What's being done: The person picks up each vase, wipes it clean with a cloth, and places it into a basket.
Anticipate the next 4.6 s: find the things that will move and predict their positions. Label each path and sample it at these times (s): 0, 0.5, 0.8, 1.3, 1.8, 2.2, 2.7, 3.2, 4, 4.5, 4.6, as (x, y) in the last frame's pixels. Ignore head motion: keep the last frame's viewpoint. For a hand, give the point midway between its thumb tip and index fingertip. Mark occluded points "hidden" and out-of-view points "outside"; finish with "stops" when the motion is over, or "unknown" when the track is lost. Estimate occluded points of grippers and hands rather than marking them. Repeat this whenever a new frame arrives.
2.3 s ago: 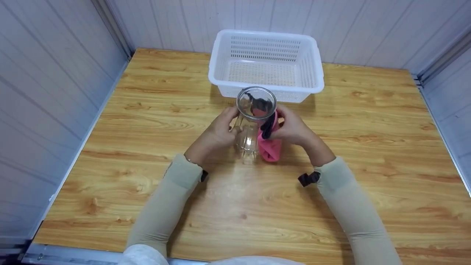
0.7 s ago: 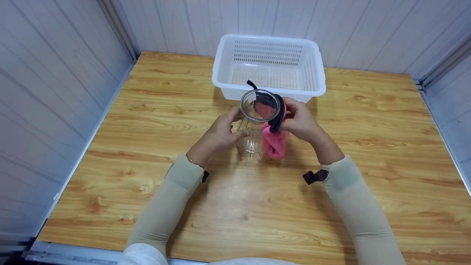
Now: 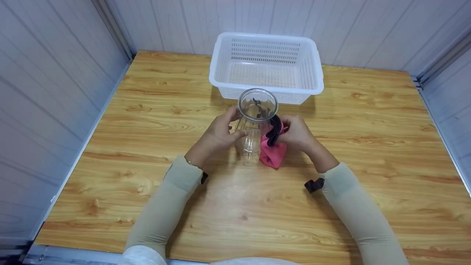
pink and black cloth: (274, 141) (273, 126) (273, 133) (273, 143) (272, 133) (275, 129) (273, 140) (274, 143) stops
right hand: (268, 134) (269, 119) (267, 125) (268, 136) (267, 120) (268, 119) (265, 130) stops

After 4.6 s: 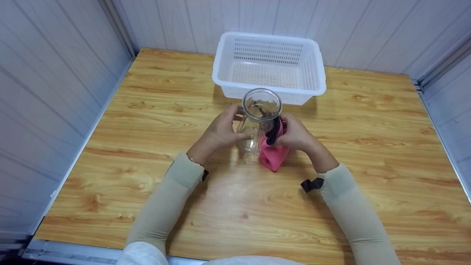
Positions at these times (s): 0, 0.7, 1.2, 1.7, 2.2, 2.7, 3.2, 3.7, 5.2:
pink and black cloth: (274, 144) (275, 128) (276, 142) (275, 132) (274, 140) (274, 143) (274, 139) (276, 125) (275, 129)
right hand: (266, 132) (267, 116) (265, 135) (267, 120) (266, 131) (266, 135) (269, 129) (273, 118) (267, 118)

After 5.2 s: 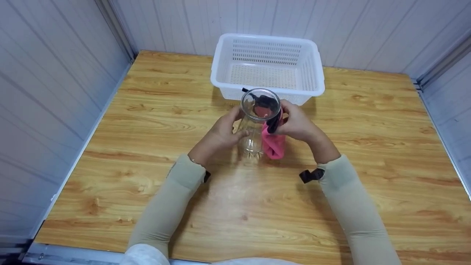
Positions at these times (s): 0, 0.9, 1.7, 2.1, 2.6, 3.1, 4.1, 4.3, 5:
pink and black cloth: (274, 130) (275, 128) (275, 141) (277, 130) (278, 129) (277, 142) stops
right hand: (265, 120) (265, 118) (266, 132) (269, 119) (272, 122) (273, 132) stops

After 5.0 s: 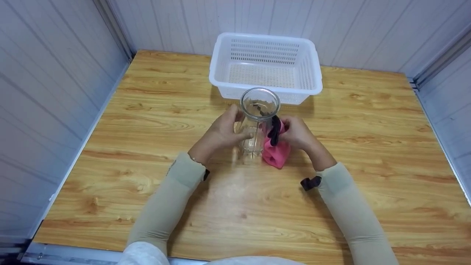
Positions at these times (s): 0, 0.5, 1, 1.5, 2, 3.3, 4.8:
pink and black cloth: (277, 142) (274, 135) (274, 131) (275, 141) (275, 128) (277, 140) (278, 142)
right hand: (272, 134) (266, 123) (265, 121) (266, 133) (266, 118) (268, 130) (270, 134)

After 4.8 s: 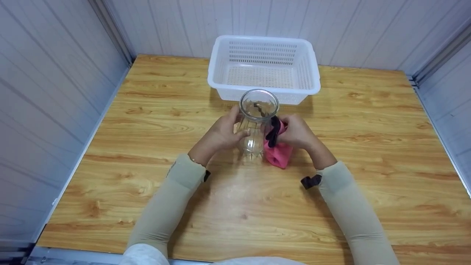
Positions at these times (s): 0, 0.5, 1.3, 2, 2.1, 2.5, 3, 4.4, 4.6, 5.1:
pink and black cloth: (277, 142) (276, 129) (276, 143) (274, 128) (274, 128) (275, 140) (274, 129) (275, 140) (275, 140) (274, 131)
right hand: (270, 134) (270, 120) (268, 135) (266, 116) (266, 119) (266, 133) (266, 118) (267, 133) (266, 132) (266, 120)

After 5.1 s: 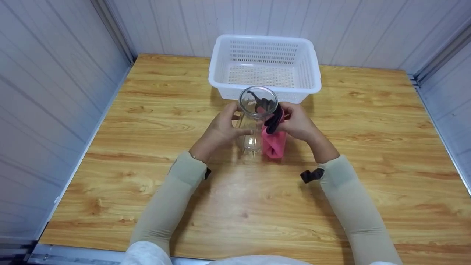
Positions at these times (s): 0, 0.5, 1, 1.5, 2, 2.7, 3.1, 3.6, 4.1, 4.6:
right hand: (267, 119) (268, 122) (268, 130) (268, 115) (269, 132) (266, 124) (267, 114) (264, 125) (266, 129) (264, 116)

